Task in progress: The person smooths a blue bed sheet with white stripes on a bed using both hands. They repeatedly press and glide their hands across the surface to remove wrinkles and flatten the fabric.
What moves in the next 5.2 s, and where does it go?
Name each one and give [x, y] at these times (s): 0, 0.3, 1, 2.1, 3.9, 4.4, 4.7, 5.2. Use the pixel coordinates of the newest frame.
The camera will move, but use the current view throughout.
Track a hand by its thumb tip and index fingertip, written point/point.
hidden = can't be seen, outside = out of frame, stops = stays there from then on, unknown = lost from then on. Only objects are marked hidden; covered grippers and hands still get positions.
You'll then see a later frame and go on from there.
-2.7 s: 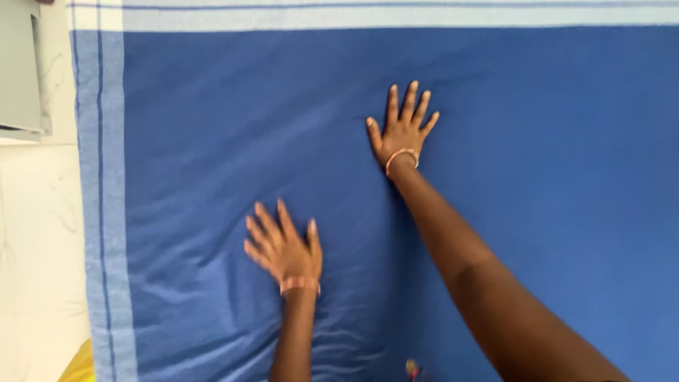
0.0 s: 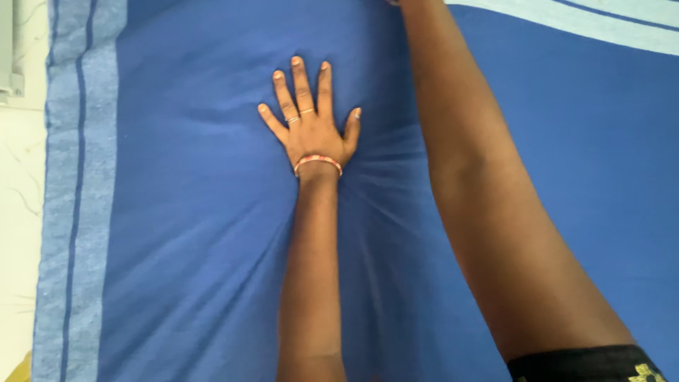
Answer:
blue bed sheet with white stripes: [366, 202] [372, 207] [380, 215] [386, 213] [388, 204] [406, 209] [446, 216] [457, 218]
left hand: [355, 109]/[322, 65] [353, 111]/[322, 66] outside outside outside [367, 33]/outside [363, 90]/[330, 56] [368, 101]/[335, 59]

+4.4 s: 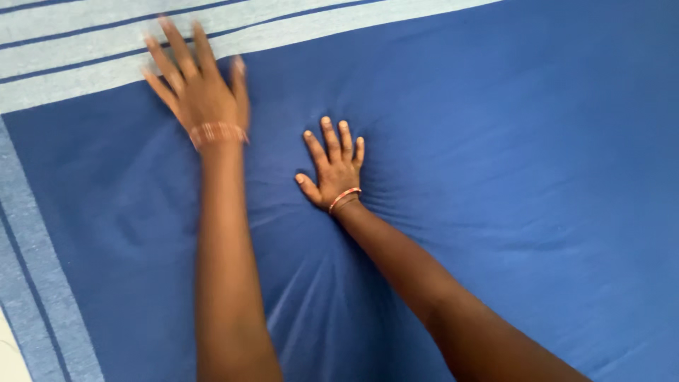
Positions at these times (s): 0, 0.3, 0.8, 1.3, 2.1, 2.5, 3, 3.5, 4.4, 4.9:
blue bed sheet with white stripes: [350, 212] [391, 204] [401, 202] [391, 206] [395, 276] [397, 350] [378, 341] [409, 366] outside outside
left hand: [238, 58]/[190, 24] [262, 113]/[215, 91] [271, 122]/[220, 93] [276, 124]/[224, 93] [229, 190]/[158, 171] [263, 296]/[201, 260] [269, 370]/[223, 349] [262, 348]/[215, 328] outside outside
right hand: [298, 173]/[311, 131] [302, 171]/[319, 130] [396, 7]/outside unknown

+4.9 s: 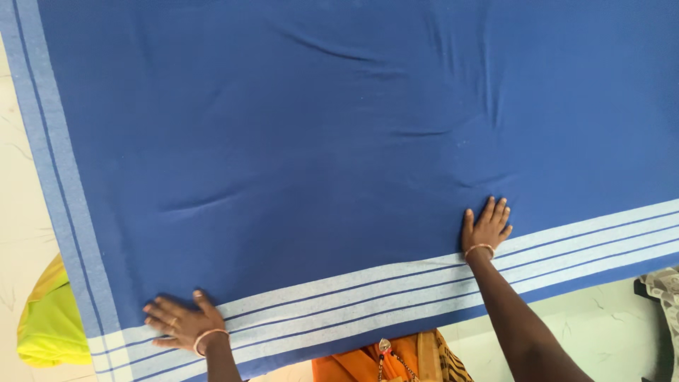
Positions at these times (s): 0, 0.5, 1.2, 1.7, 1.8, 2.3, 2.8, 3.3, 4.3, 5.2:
blue bed sheet with white stripes: [339, 159] [347, 162] [359, 163] [369, 154] [370, 153] [383, 130] [355, 121] [351, 120] [410, 137] [401, 150]
left hand: [205, 280]/[162, 285] [305, 181]/[288, 156] [273, 276]/[243, 262] [204, 296]/[167, 308] [233, 250]/[196, 249] [305, 150]/[276, 135] [304, 155]/[275, 141] [306, 160]/[278, 145] [334, 152]/[310, 131] [441, 263]/[446, 238]
right hand: [462, 207]/[490, 193] [349, 169]/[358, 135] [441, 228]/[467, 205] [508, 219]/[536, 212] [468, 191]/[495, 176] [467, 123]/[493, 100] [415, 67]/[450, 50] [285, 79]/[286, 40] [556, 172]/[585, 170] [402, 161]/[408, 125]

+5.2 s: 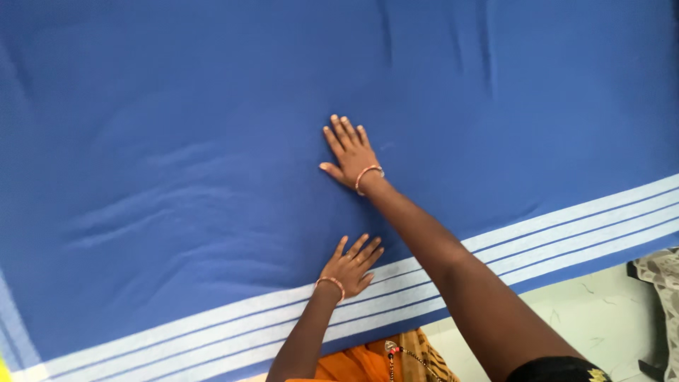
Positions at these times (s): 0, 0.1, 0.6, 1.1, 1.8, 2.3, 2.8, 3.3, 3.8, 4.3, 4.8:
blue bed sheet with white stripes: [318, 159] [308, 165] [283, 180] [263, 196] [297, 188] [380, 171] [428, 163] [429, 154] [402, 157] [392, 134] [375, 103]
left hand: [373, 274]/[379, 247] [369, 270]/[371, 241] [267, 320]/[251, 297] [184, 321]/[150, 312] [251, 305]/[216, 296] [270, 297]/[237, 299] [448, 256]/[432, 230] [448, 256]/[434, 231] [450, 257]/[436, 232] [414, 197]/[398, 173] [393, 176]/[376, 154]
right hand: [317, 172]/[320, 133] [314, 186]/[314, 148] [275, 319]/[268, 284] [228, 374]/[218, 340] [291, 312]/[297, 275] [494, 252]/[518, 227] [470, 253]/[483, 221] [608, 228]/[640, 226] [599, 236]/[626, 241] [504, 188]/[529, 166] [406, 104]/[422, 69]

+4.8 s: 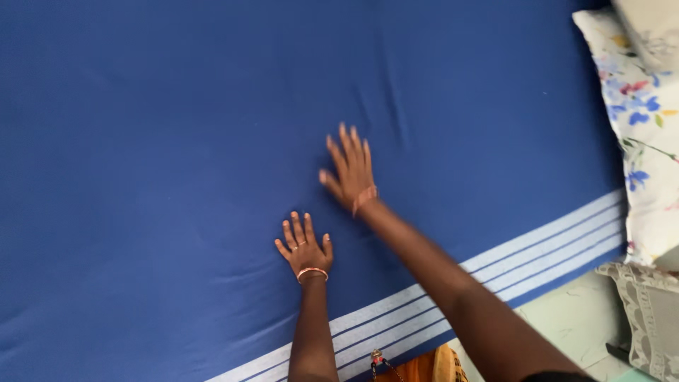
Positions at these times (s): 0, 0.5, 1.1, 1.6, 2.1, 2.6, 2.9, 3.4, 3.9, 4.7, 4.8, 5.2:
blue bed sheet with white stripes: [292, 170] [281, 187] [331, 143] [340, 126] [349, 154] [378, 163] [388, 149] [373, 163] [371, 171] [431, 164] [437, 166] [418, 176]
left hand: [325, 235]/[305, 215] [328, 236]/[310, 216] [335, 169]/[306, 158] [330, 172]/[302, 168] [333, 169]/[303, 160] [389, 126]/[364, 104] [438, 178]/[417, 155] [462, 244]/[451, 218] [476, 293]/[475, 266] [521, 299]/[541, 276] [518, 294]/[543, 276] [512, 301]/[499, 280]
right hand: [320, 173]/[330, 137] [284, 165]/[277, 124] [414, 204]/[392, 173] outside [390, 180]/[376, 151] [468, 182]/[482, 153] [484, 172]/[499, 145] [550, 193]/[576, 177] [472, 244]/[489, 219] [563, 250]/[587, 238] [578, 254]/[602, 244] [576, 247]/[548, 243]

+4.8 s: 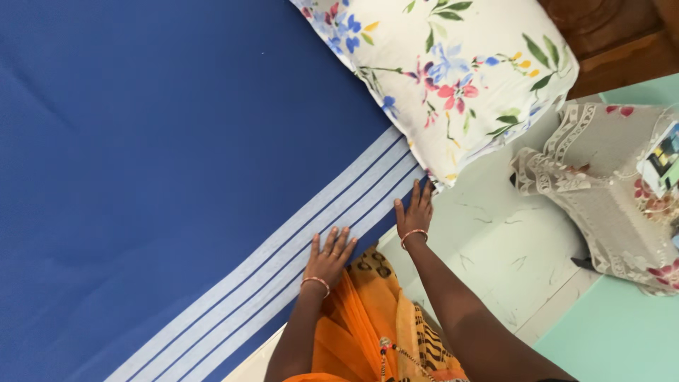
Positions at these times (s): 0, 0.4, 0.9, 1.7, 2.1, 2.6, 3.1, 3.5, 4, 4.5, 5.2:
blue bed sheet with white stripes: [180, 170] [176, 185] [157, 216] [128, 248] [135, 255] [107, 284] [73, 318] [45, 332] [52, 327] [11, 345] outside
left hand: [341, 262]/[356, 236] [325, 273]/[308, 256] [278, 290]/[253, 276] [267, 348]/[253, 306] [266, 346]/[251, 308] outside/[168, 375] outside outside outside outside outside
right hand: [394, 200]/[416, 180] [403, 191]/[395, 193] [391, 221]/[378, 223] [343, 237]/[369, 243] [306, 278]/[316, 284] [285, 296]/[306, 289] [238, 344]/[248, 339] [221, 359]/[241, 348] [223, 363]/[238, 355] outside outside

